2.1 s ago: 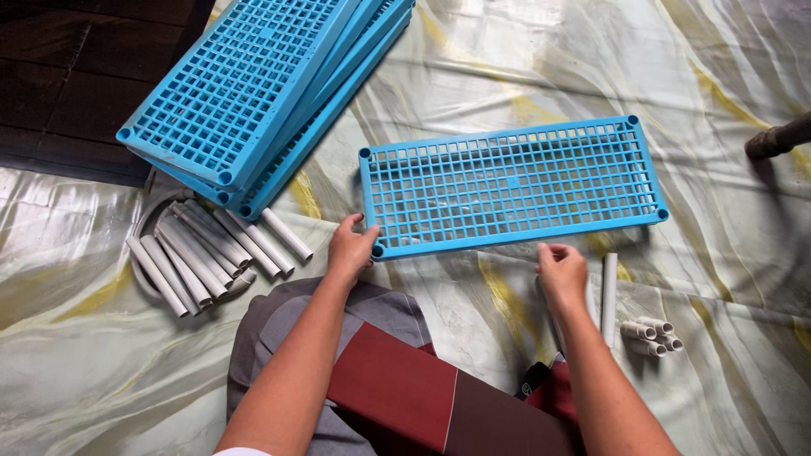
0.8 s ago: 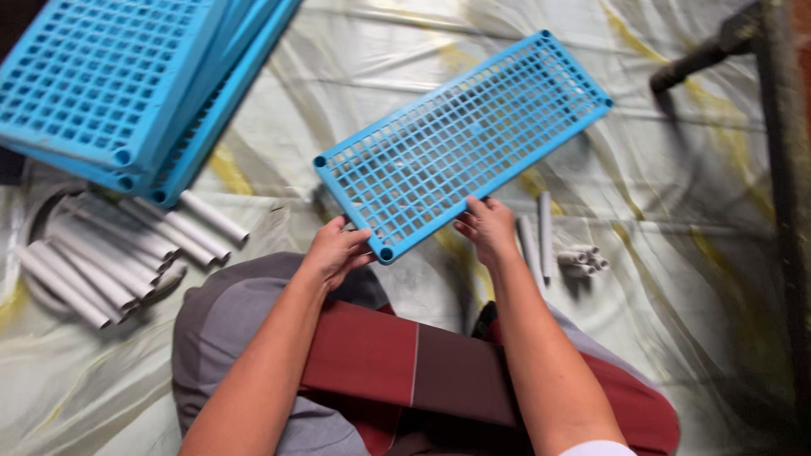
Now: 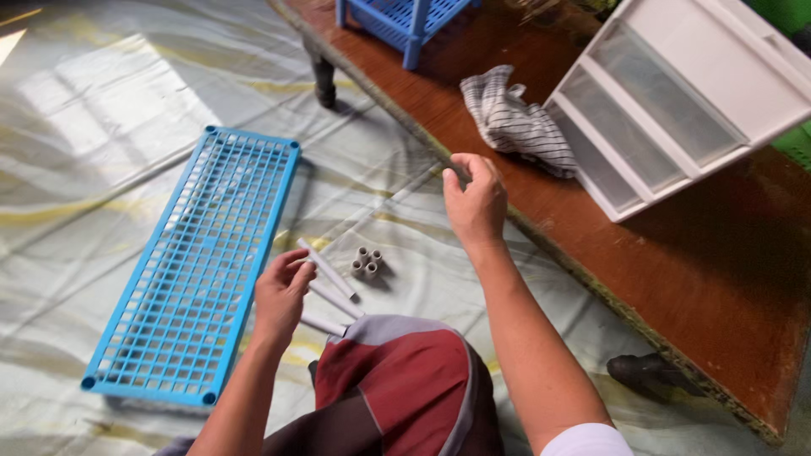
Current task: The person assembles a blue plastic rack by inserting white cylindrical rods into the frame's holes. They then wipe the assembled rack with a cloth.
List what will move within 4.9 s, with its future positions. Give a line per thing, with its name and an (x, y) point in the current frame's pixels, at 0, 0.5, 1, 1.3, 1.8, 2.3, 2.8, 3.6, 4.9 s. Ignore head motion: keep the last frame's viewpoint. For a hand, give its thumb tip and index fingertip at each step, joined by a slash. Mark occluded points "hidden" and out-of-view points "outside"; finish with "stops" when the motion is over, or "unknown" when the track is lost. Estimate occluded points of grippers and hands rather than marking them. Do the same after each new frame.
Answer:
blue plastic grid shelf: (203, 251) (203, 251) (203, 251) (203, 251) (203, 251) (203, 251) (203, 251) (194, 231) (199, 224)
checkered cloth: (513, 123) (538, 92) (329, 249) (268, 261) (238, 308) (231, 374) (244, 367) (181, 352) (115, 326)
left hand: (310, 266)/(307, 254) (479, 167)/(461, 116) (310, 253)/(316, 212) (246, 260)/(235, 243) (211, 289)/(236, 273) (188, 355)/(216, 336) (242, 380)/(228, 348) (178, 362)/(147, 363) (153, 349)/(156, 334)
right hand: (446, 175)/(455, 161) (537, 115)/(546, 102) (361, 244)/(341, 201) (341, 223)/(316, 203) (258, 360)/(235, 351) (246, 365)/(244, 344) (253, 366)/(247, 357) (218, 351)/(182, 353) (145, 337)/(118, 328)

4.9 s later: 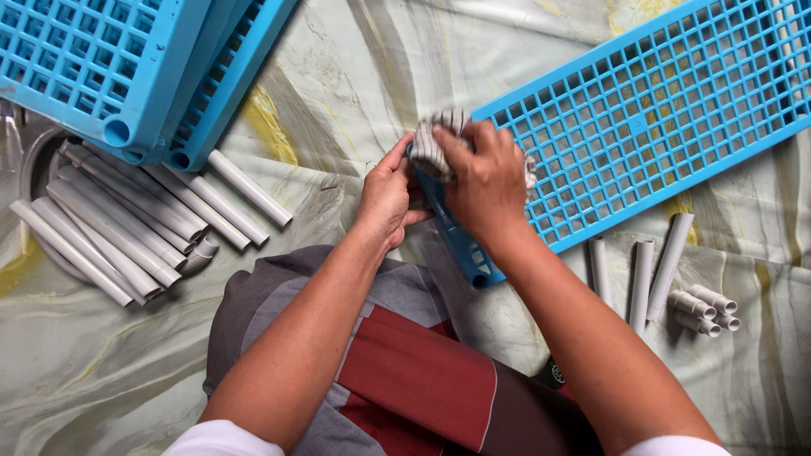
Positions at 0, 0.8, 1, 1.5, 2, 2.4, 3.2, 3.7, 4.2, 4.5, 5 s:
blue plastic grid shelf: (637, 125) (619, 125) (622, 117) (623, 134) (652, 132) (652, 132) (652, 132) (652, 132) (611, 98) (608, 107) (617, 113)
checkered cloth: (450, 146) (510, 225) (460, 253) (463, 273) (638, 233) (754, 331) (733, 317) outside (467, 216) (499, 202) (500, 203)
white plastic tube: (670, 266) (670, 266) (670, 266) (670, 266) (670, 266) (670, 266) (691, 274) (697, 278) stops
white plastic tube: (640, 286) (640, 286) (640, 286) (640, 286) (640, 286) (640, 286) (669, 302) stops
white plastic tube: (601, 272) (601, 272) (601, 272) (601, 272) (598, 275) (596, 278) (653, 271) (664, 294) stops
left hand: (408, 162)/(412, 140) (411, 164)/(383, 147) (437, 218)/(400, 174) (431, 217)/(398, 168) (474, 245)/(464, 222) (612, 346)/(641, 271) (652, 338)/(690, 273) (449, 203)/(436, 169) (422, 199)/(392, 160) (428, 201)/(401, 161) (433, 212)/(405, 179)
right hand: (441, 170)/(435, 136) (519, 254)/(509, 220) (473, 270)/(453, 247) (480, 274)/(467, 254) (627, 263)/(681, 218) (749, 331)/(763, 309) (726, 316)/(727, 298) (788, 320)/outside (475, 238)/(469, 206) (496, 232)/(503, 192) (497, 232)/(503, 190)

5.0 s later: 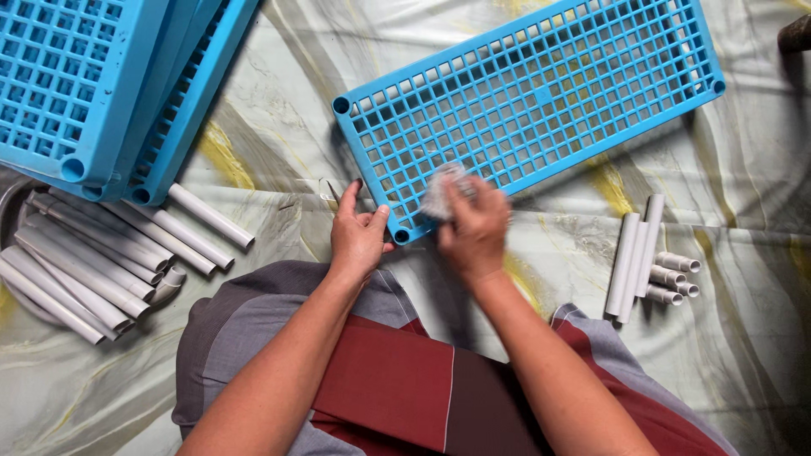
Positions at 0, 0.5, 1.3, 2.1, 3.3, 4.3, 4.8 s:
blue plastic grid shelf: (541, 98) (544, 92) (548, 111) (563, 134) (568, 138) (566, 139) (546, 127)
checkered cloth: (446, 193) (412, 243) (386, 159) (438, 218) (416, 276) (415, 178) (426, 234)
left hand: (386, 210)/(358, 182) (347, 173)/(369, 174) (338, 183)/(381, 193) (388, 204)/(394, 206) (373, 190)/(390, 196) (398, 219)/(399, 214) (368, 198)/(378, 198)
right hand: (449, 221)/(446, 179) (424, 252)/(405, 227) (395, 178)/(383, 140) (450, 240)/(435, 204) (425, 290)/(402, 266) (422, 208)/(406, 172) (438, 245)/(423, 221)

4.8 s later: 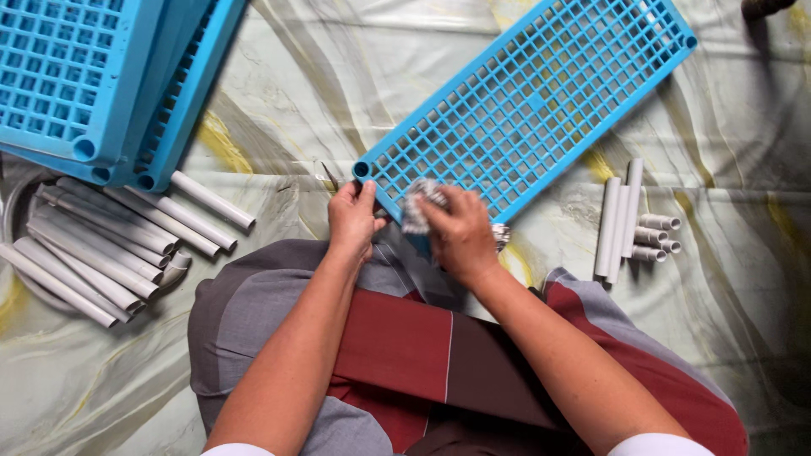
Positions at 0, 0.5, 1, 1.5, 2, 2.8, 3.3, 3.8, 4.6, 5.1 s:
blue plastic grid shelf: (535, 103) (521, 79) (496, 97) (504, 79) (512, 87) (514, 87) (512, 97) (513, 89) (526, 86) (511, 87)
checkered cloth: (427, 209) (438, 225) (432, 262) (481, 191) (452, 205) (399, 203) (396, 208) (402, 146) (409, 170) (504, 216)
left hand: (370, 180)/(379, 181) (372, 184)/(372, 182) (370, 195)/(379, 196) (381, 204)/(389, 204) (375, 205)/(340, 171) (335, 184)/(364, 176) (371, 205)/(380, 199) (370, 204)/(366, 208) (364, 202)/(371, 193) (390, 212)/(379, 220)
right hand: (439, 220)/(424, 197) (446, 249)/(434, 215) (437, 270)/(420, 259) (483, 214)/(490, 177) (451, 229)/(436, 206) (386, 233)/(371, 224) (404, 220)/(380, 202) (393, 167)/(390, 154) (410, 188)/(391, 161) (509, 204)/(527, 192)

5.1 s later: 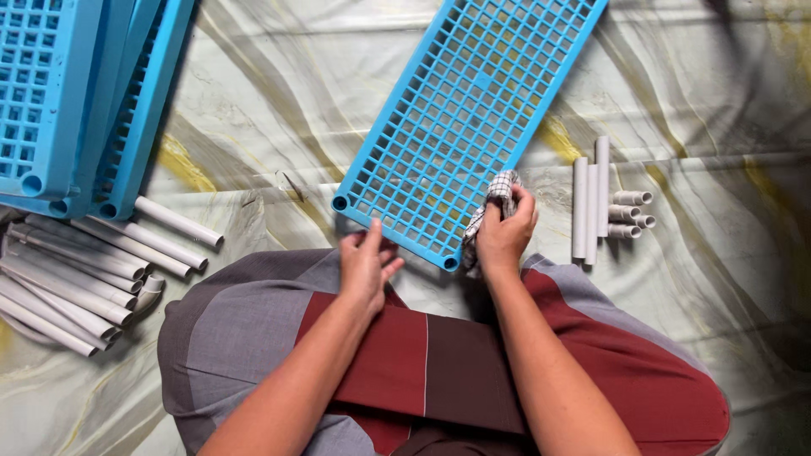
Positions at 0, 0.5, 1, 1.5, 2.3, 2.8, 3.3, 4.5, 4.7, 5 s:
blue plastic grid shelf: (482, 82) (500, 71) (507, 54) (503, 64) (470, 84) (475, 73) (495, 76) (528, 151) (517, 152) (528, 150)
checkered cloth: (492, 213) (486, 227) (511, 188) (518, 182) (412, 216) (411, 199) (464, 154) (518, 129) (503, 130) (502, 142)
left hand: (375, 220)/(368, 230) (397, 224)/(415, 224) (395, 231)/(411, 228) (374, 231)/(390, 231) (369, 220)/(361, 218) (375, 213)/(366, 212) (350, 189)/(332, 173) (358, 269)/(353, 241) (341, 268)/(333, 241) (352, 288)/(288, 237)
right hand: (495, 200)/(513, 185) (476, 226)/(498, 187) (498, 201)/(502, 154) (513, 186)/(519, 146) (412, 215)/(393, 192) (406, 216)/(387, 190) (466, 180)/(456, 136) (524, 163)/(513, 118) (506, 163)/(494, 115) (502, 167)/(489, 125)

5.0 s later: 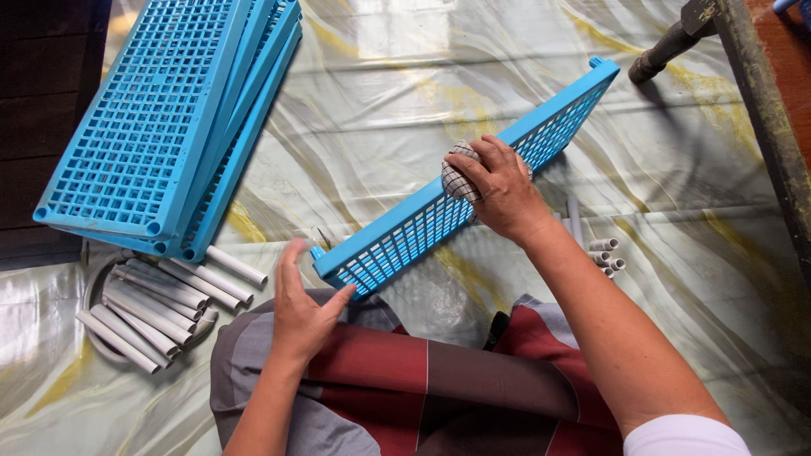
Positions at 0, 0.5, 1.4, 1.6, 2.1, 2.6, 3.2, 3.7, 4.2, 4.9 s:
blue plastic grid shelf: (482, 177) (456, 203) (391, 146) (382, 145) (379, 136) (381, 139) (372, 139) (377, 130) (401, 109) (429, 101)
checkered cloth: (461, 174) (475, 174) (455, 194) (458, 208) (488, 215) (491, 227) (532, 258) (486, 276) (497, 271) (491, 238)
left hand: (349, 286)/(300, 242) (411, 230)/(405, 207) (436, 158)/(440, 117) (437, 170)/(435, 147) (421, 166)/(419, 143) (441, 177)/(384, 139) (440, 193)/(390, 168) (420, 180)/(386, 163) (373, 216)/(392, 227) (414, 186)/(432, 193)
right hand: (466, 194)/(447, 160) (481, 189)/(465, 158) (458, 192)/(459, 142) (456, 203)/(462, 156) (507, 224)/(499, 179) (501, 244)/(505, 192) (543, 242)/(555, 221) (481, 249)/(475, 241) (519, 226)/(510, 223) (493, 238)/(515, 200)

